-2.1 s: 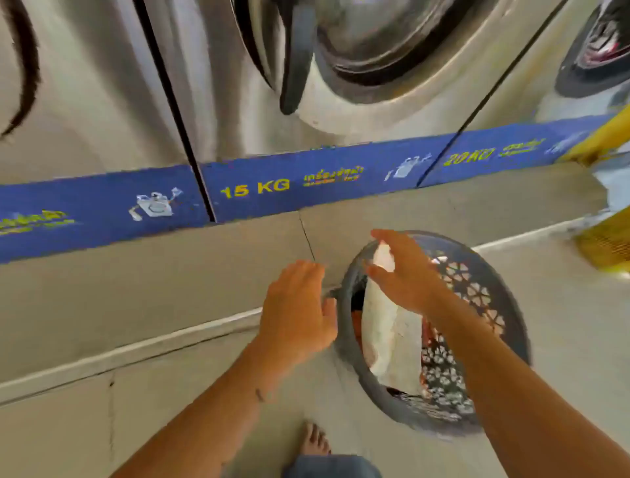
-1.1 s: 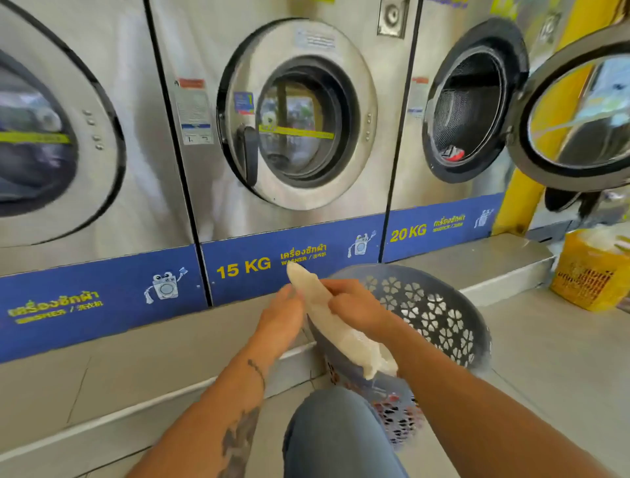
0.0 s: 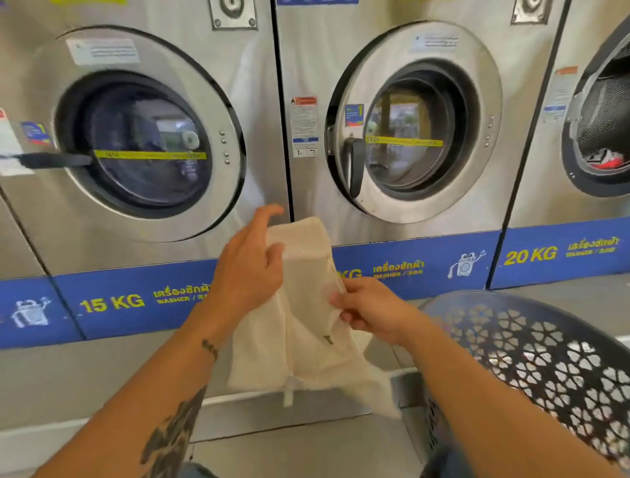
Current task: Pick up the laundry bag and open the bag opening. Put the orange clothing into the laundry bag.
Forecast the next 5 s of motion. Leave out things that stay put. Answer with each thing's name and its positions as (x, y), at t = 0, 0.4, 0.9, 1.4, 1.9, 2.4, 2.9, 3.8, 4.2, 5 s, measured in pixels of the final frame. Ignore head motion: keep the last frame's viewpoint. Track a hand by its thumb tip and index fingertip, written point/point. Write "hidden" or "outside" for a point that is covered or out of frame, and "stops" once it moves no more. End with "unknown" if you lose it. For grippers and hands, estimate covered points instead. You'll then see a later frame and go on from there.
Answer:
cream mesh laundry bag: (300, 320) (317, 384) (385, 396) (382, 365) (372, 352) (364, 348) (363, 351) (361, 352) (366, 358) (379, 362)
orange clothing: (501, 396) (501, 396) (501, 396) (478, 374) (423, 292) (407, 329) (390, 311) (399, 312) (399, 327) (403, 325)
left hand: (277, 245)/(282, 212) (304, 319)/(325, 302) (381, 357)/(393, 339) (379, 327)/(396, 313) (362, 309)/(381, 293) (355, 308)/(373, 291) (359, 306)/(377, 288) (361, 314)/(377, 294) (363, 317)/(377, 297) (368, 328)/(384, 307)
right hand: (330, 300)/(326, 301) (364, 344)/(361, 350) (475, 401)/(459, 359) (464, 400)/(458, 400) (385, 332)/(387, 335) (439, 358)/(425, 351) (391, 342)/(380, 322) (404, 333)/(401, 302) (417, 352)/(424, 343) (442, 342)/(430, 323)

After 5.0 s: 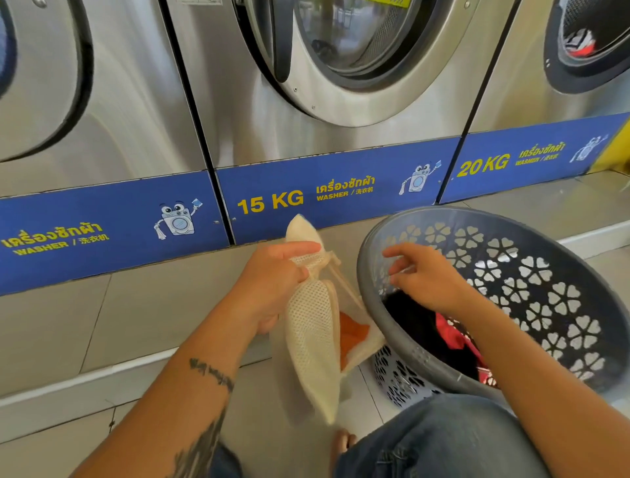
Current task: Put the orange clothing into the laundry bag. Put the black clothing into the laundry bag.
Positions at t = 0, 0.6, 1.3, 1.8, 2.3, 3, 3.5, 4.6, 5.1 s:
cream mesh laundry bag: (315, 335) (313, 357) (322, 334) (301, 322) (301, 330) (295, 333) (298, 333) (301, 338) (292, 337)
orange clothing: (350, 335) (337, 350) (353, 336) hidden hidden hidden hidden hidden hidden
black clothing: (425, 330) (423, 329) (406, 290) (369, 285) (361, 299) (358, 311) (371, 292) (351, 366) (355, 353)
left hand: (303, 274)/(325, 245) (301, 303)/(318, 284) (311, 275)/(330, 251) (298, 260)/(313, 227) (292, 263)/(308, 229) (287, 265)/(308, 230) (294, 266)/(314, 233) (294, 270)/(310, 238) (282, 271)/(298, 239)
right hand: (396, 278)/(382, 255) (393, 354)/(385, 308) (406, 277)/(397, 273) (332, 328)/(314, 325) (376, 292)/(375, 285) (371, 305)/(373, 285) (335, 332)/(310, 312) (335, 340)/(311, 336) (353, 338)/(336, 286)

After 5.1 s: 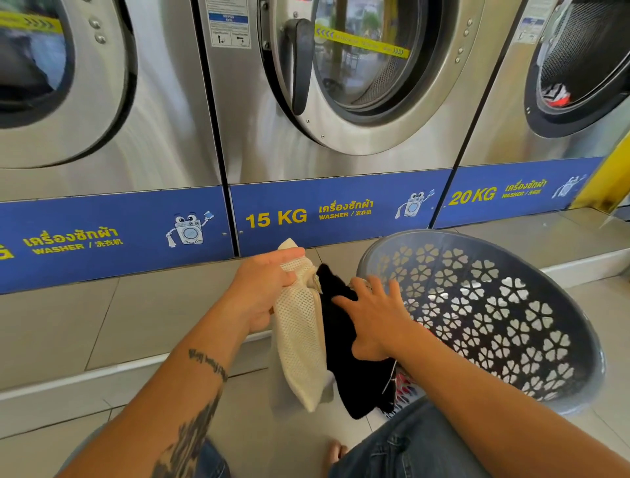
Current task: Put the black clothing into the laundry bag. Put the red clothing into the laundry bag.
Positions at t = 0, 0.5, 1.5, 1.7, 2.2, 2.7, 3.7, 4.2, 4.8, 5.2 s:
cream mesh laundry bag: (299, 335) (270, 365) (215, 430) (218, 417) (293, 379) (336, 375) (338, 365) (338, 341) (304, 341) (313, 344)
black clothing: (352, 355) (317, 357) (240, 376) (243, 380) (307, 351) (353, 344) (347, 333) (363, 321) hidden hidden
red clothing: (420, 349) (420, 349) (420, 349) (420, 349) (420, 349) (420, 349) (417, 350) (410, 290) (363, 322) (364, 317)
left hand: (293, 276)/(309, 249) (259, 313)/(272, 280) (222, 377)/(236, 340) (205, 363)/(237, 325) (249, 338)/(273, 306) (314, 321)/(326, 295) (320, 332)/(328, 302) (312, 299)/(337, 263) (293, 289)/(322, 250) (301, 290)/(327, 254)
right hand: (351, 343)/(337, 295) (318, 333)/(298, 324) (248, 378)/(258, 350) (247, 425)/(227, 408) (320, 352)/(310, 344) (423, 317)/(404, 294) (390, 335)/(393, 333) (398, 256)/(406, 252) (379, 304)/(378, 258) (363, 294)/(381, 268)

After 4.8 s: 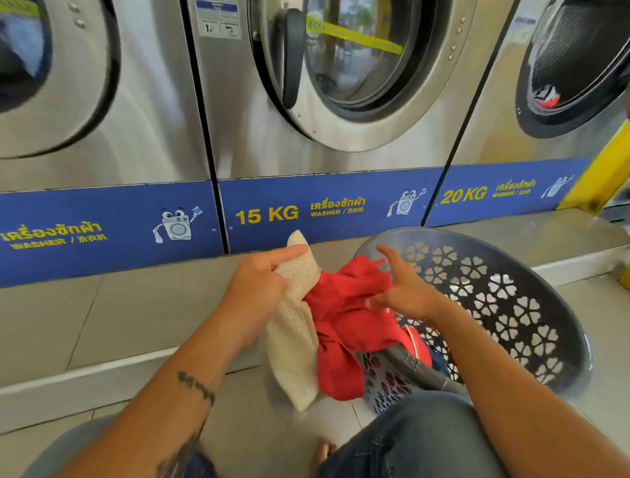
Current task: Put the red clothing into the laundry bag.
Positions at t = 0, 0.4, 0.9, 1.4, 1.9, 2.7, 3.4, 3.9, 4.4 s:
cream mesh laundry bag: (291, 340) (301, 343) (287, 343) (299, 364) (212, 416) (203, 409) (224, 404) (226, 418) (228, 419)
red clothing: (352, 320) (354, 316) (360, 332) (352, 338) (258, 398) (233, 409) (251, 383) (250, 392) (236, 377)
left hand: (280, 287)/(311, 246) (289, 288)/(316, 251) (267, 285)/(298, 244) (278, 314)/(308, 277) (204, 367)/(230, 342) (188, 367)/(219, 333) (180, 370)/(208, 337) (223, 383)/(211, 339) (194, 369)/(196, 338)
right hand: (369, 303)/(369, 255) (352, 292)/(371, 266) (376, 282)/(364, 250) (344, 301)/(354, 297) (235, 398)/(222, 389) (232, 429)/(246, 380) (252, 399)/(250, 369) (258, 413)/(267, 401) (240, 410)/(222, 399)

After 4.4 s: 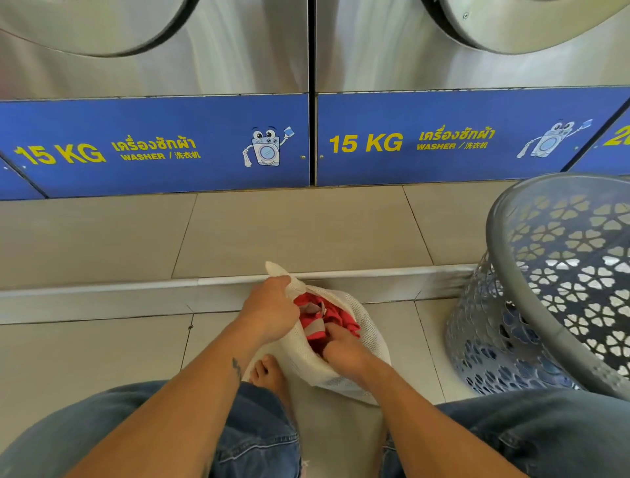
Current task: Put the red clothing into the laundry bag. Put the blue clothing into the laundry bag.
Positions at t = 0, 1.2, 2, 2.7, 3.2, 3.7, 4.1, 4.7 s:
cream mesh laundry bag: (320, 360) (359, 353) (433, 326) (430, 320) (421, 352) (390, 367) (372, 365) (364, 357)
red clothing: (325, 317) (367, 304) (449, 301) (449, 300) (436, 313) (404, 326) hidden hidden
blue clothing: hidden hidden (553, 363) (556, 362) (591, 286) (504, 290) (478, 298) (400, 306)
left hand: (289, 304)/(289, 272) (320, 283)/(341, 254) (426, 266)/(428, 236) (410, 271)/(438, 259) (399, 287)/(416, 260) (363, 300)/(372, 268) (356, 296)/(364, 267) (335, 288)/(342, 258)
right hand: (328, 351)/(309, 335) (404, 312)/(412, 316) (557, 339)/(534, 294) (523, 362)/(514, 357) (593, 276)/(600, 282) (424, 284)/(431, 256) (386, 318)/(365, 310) (366, 282)/(371, 266)

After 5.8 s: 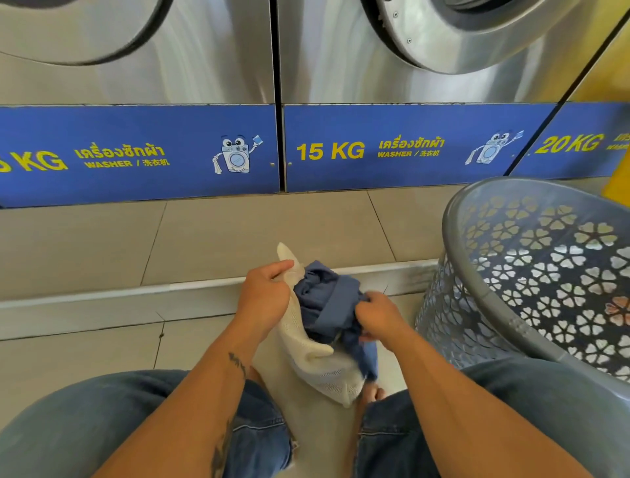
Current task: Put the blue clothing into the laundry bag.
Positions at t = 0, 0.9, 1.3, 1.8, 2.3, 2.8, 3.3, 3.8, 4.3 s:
cream mesh laundry bag: (320, 360) (323, 354) (318, 358) (309, 360) (318, 353) (306, 355) (307, 344) (300, 340) (291, 357)
blue clothing: (332, 306) (335, 305) (327, 313) (310, 316) (326, 305) (315, 296) (309, 296) (311, 301) (307, 323)
left hand: (279, 282)/(293, 258) (292, 286)/(309, 264) (288, 289)/(303, 268) (279, 292)/(296, 264) (284, 280)/(300, 257) (267, 280)/(285, 256) (268, 274)/(280, 251) (268, 279)/(286, 262) (274, 262)/(271, 261)
right hand: (360, 318)/(358, 316) (348, 311)/(349, 296) (341, 307)/(330, 286) (305, 323)/(301, 323) (342, 306)/(335, 287) (304, 327)/(299, 337) (316, 314)/(308, 315) (322, 255)/(307, 252) (292, 283)/(288, 286)

